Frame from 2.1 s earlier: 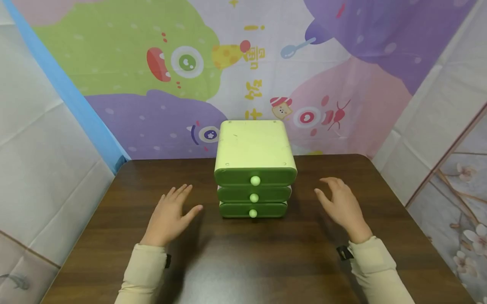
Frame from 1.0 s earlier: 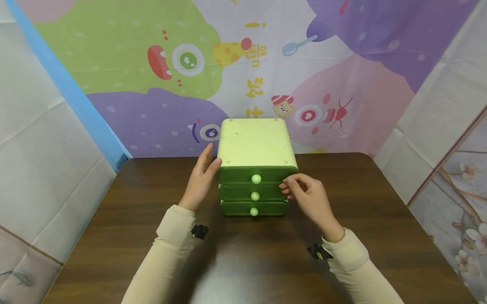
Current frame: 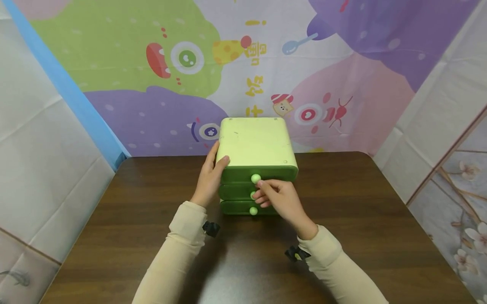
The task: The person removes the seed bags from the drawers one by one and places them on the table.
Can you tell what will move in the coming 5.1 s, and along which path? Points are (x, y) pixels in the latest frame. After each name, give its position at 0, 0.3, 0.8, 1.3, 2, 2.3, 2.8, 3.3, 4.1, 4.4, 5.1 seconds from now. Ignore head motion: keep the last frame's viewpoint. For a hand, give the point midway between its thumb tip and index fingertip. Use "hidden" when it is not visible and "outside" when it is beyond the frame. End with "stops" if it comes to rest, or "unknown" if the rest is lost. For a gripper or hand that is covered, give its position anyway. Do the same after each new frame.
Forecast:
green plastic drawer with round knob: (256, 175) (256, 175) (256, 175) (256, 175) (257, 177) (258, 181) (258, 189) (259, 195) (260, 210) (261, 218) (261, 228)
white flower seed packet: hidden hidden hidden hidden hidden hidden (252, 174) (252, 176) (252, 184) (252, 187) (252, 193)
right hand: (253, 182) (253, 182) (251, 180) (251, 180) (251, 182) (253, 185) (253, 193) (254, 200) (256, 217) (258, 224) (257, 236)

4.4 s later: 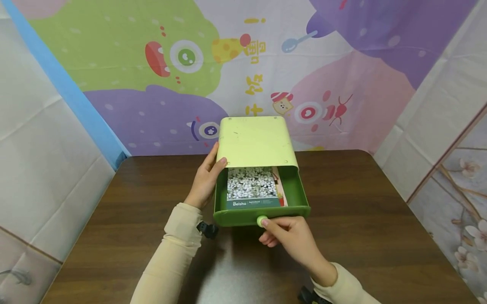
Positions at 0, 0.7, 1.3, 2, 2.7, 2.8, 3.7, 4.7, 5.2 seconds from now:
green plastic drawer with round knob: (261, 216) (261, 227) stops
white flower seed packet: (252, 186) (252, 192) (251, 193) stops
right hand: (258, 223) (257, 235) (256, 235) (257, 238) (273, 234) (278, 228) (274, 179) (260, 192) (257, 194)

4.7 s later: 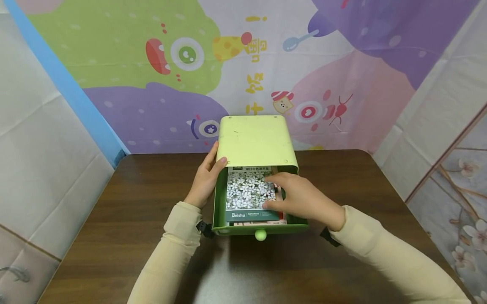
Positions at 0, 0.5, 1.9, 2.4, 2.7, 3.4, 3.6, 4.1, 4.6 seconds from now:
right hand: (260, 191) (257, 193) (255, 192) (259, 182) (261, 176) (257, 183) (257, 184) (264, 180) (271, 180)

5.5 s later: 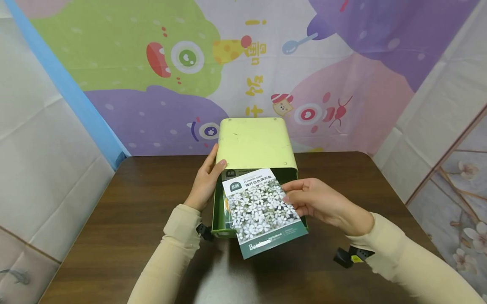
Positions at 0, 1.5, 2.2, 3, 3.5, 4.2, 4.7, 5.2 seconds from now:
white flower seed packet: (263, 211) (324, 150) (323, 166) (311, 178) (309, 183) stops
right hand: (275, 193) (331, 147) (332, 163) (317, 175) (316, 180) (318, 188) stops

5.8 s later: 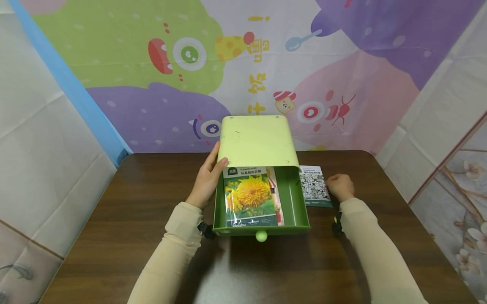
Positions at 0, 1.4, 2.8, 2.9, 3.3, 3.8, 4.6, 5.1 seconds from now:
right hand: (321, 181) (292, 159) (249, 198) (250, 197) (248, 197) (249, 192) (256, 180) (262, 177)

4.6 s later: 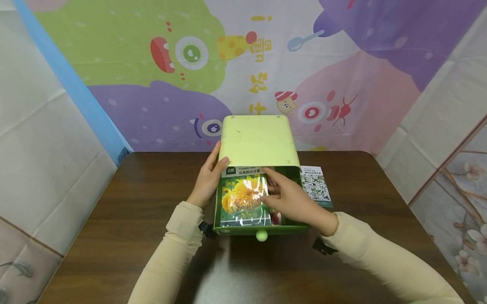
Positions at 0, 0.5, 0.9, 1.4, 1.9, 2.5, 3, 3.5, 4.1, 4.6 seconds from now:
yellow sunflower seed packet: (244, 195) (244, 195) (245, 195) (247, 194) (249, 193) (256, 200) (263, 209) (274, 193) (309, 156) (333, 148)
right hand: (257, 180) (263, 177) (261, 184) (263, 184) (267, 178) (272, 184) (274, 192) (287, 181) (322, 157) (342, 153)

